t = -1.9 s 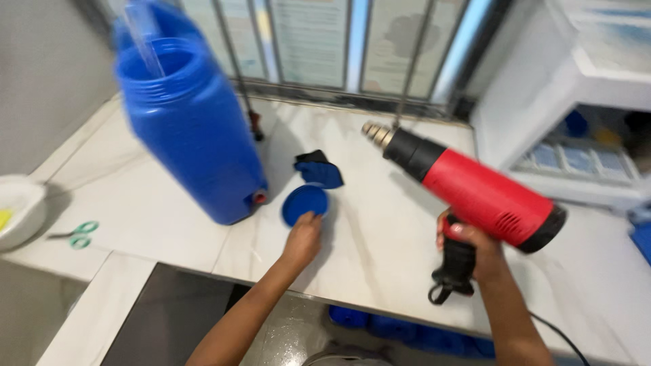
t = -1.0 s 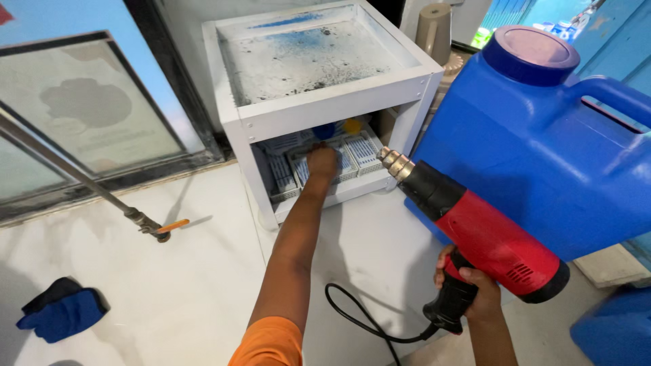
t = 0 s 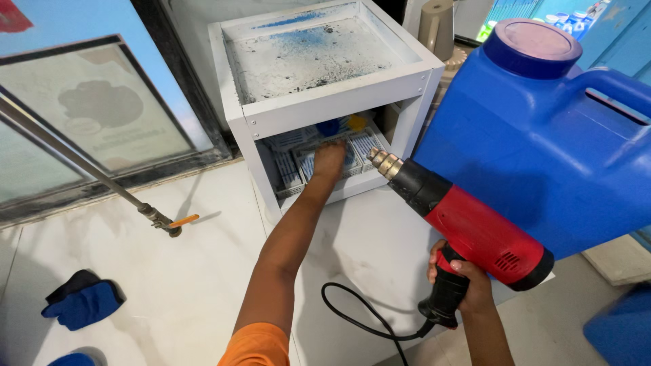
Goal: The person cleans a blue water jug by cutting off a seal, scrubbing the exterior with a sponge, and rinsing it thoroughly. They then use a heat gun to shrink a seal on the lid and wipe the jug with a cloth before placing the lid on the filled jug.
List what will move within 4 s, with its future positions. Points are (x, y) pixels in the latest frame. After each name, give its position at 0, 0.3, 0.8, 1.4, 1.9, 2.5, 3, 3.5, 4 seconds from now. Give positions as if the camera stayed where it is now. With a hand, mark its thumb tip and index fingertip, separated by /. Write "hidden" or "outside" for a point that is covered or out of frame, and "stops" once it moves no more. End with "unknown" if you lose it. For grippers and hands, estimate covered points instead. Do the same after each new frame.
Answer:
red and black heat gun: (464, 222) (463, 216) (371, 203) outside outside outside outside outside outside
small printed plastic shrink seal: hidden hidden (216, 206) outside outside outside outside outside outside
left hand: (338, 154)/(338, 148) (329, 158)/(332, 153) (205, 213)/(200, 215) outside outside outside outside outside outside
right hand: (458, 263)/(440, 255) (456, 259)/(437, 249) (369, 250)/(349, 237) outside outside outside outside outside outside

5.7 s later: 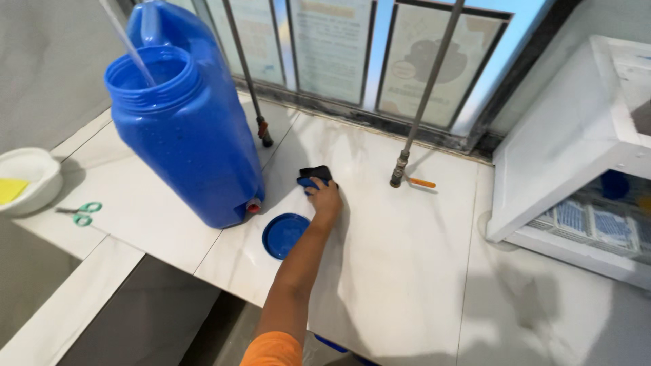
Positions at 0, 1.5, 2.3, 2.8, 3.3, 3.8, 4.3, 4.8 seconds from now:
blue and black cloth: (313, 178) outside (29, 296) (42, 254) (100, 214) (188, 250) (233, 203) (279, 199)
left hand: (335, 193)/(329, 185) (13, 290)/(18, 291) (3, 301)/(28, 291) outside/(16, 234) (7, 183)/(30, 189) (145, 270)/(158, 250) (153, 235)/(169, 223) (160, 155)/(168, 136)

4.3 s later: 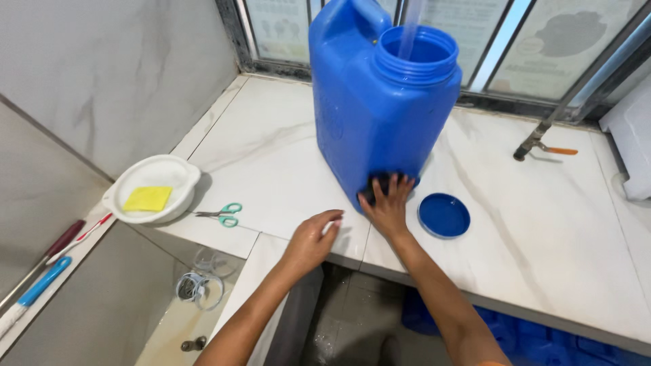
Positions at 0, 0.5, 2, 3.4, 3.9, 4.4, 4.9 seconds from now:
blue and black cloth: (384, 188) (407, 183) (393, 185) (327, 70) (336, 68) (336, 63) (319, 155)
left hand: (339, 222)/(342, 211) (340, 142)/(324, 127) (329, 150)/(317, 132) (326, 88)/(323, 69) (342, 75)/(346, 60) (341, 69)/(345, 48) (318, 143)/(321, 137)
right hand: (357, 187)/(378, 166) (423, 145)/(409, 136) (380, 149)/(365, 153) (444, 125)/(426, 116) (450, 128)/(434, 120) (457, 131)/(441, 124) (464, 135)/(454, 123)

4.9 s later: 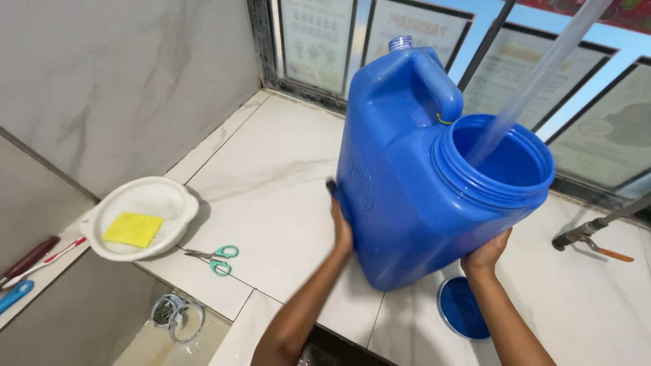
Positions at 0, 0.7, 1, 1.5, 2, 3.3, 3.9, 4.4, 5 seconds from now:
round blue jug lid: (462, 308) (462, 308) (462, 308) (462, 308) (462, 308) (323, 324) (303, 340) outside (339, 335)
blue and black cloth: (337, 200) (338, 176) (338, 169) (378, 273) (573, 323) (452, 219) (427, 320) (337, 311) outside
left hand: (339, 189)/(342, 179) (378, 80)/(385, 95) (346, 146)/(362, 155) (352, 256)/(347, 244) (520, 329)/(513, 282) (331, 353)/(275, 318) outside/(258, 318) outside/(246, 353) (334, 362)/(293, 302)
right hand: (511, 219)/(498, 199) (517, 227)/(503, 207) (521, 226)/(509, 205) (483, 213)/(465, 197) (576, 302)/(540, 277) (400, 232)/(397, 211) (385, 309)/(392, 285) (302, 292)/(304, 267) outside

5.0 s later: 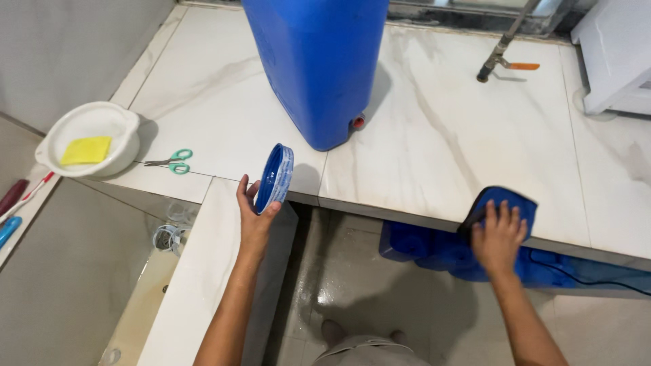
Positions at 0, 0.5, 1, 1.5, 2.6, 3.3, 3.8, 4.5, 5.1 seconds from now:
round blue jug lid: (274, 179) (245, 186) (256, 157) (248, 106) (197, 63) (197, 65) outside outside outside
blue and black cloth: (501, 211) (286, 171) (413, 152) (382, 83) (442, 63) stops
left hand: (278, 204)/(243, 178) (244, 213)/(210, 189) (244, 181)/(216, 160) (230, 134)/(184, 117) (152, 93)/(178, 67) (143, 92)/(178, 57) outside outside outside
right hand: (473, 223)/(489, 200) (286, 195)/(275, 174) (396, 165)/(405, 144) (360, 112)/(362, 91) (360, 70)/(362, 46) (320, 49)/(312, 31) (319, 52)/(313, 32) (329, 34)/outside outside

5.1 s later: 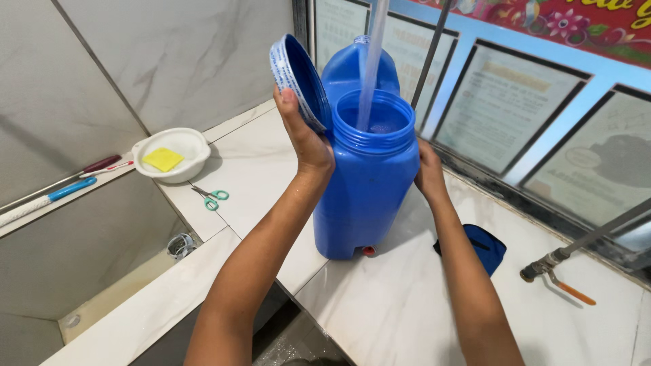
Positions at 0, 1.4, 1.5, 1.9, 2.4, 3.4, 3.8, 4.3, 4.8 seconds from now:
left hand: (289, 94)/(287, 70) (289, 96)/(297, 74) (291, 96)/(295, 74) (285, 98)/(299, 80) stops
right hand: (407, 149)/(406, 135) (392, 179)/(394, 169) (395, 182)/(396, 172) (409, 199)/(405, 180) (393, 183)/(397, 169) (386, 176)/(392, 160) (392, 186)/(392, 172) (403, 200)/(406, 176) (390, 186)/(392, 176)

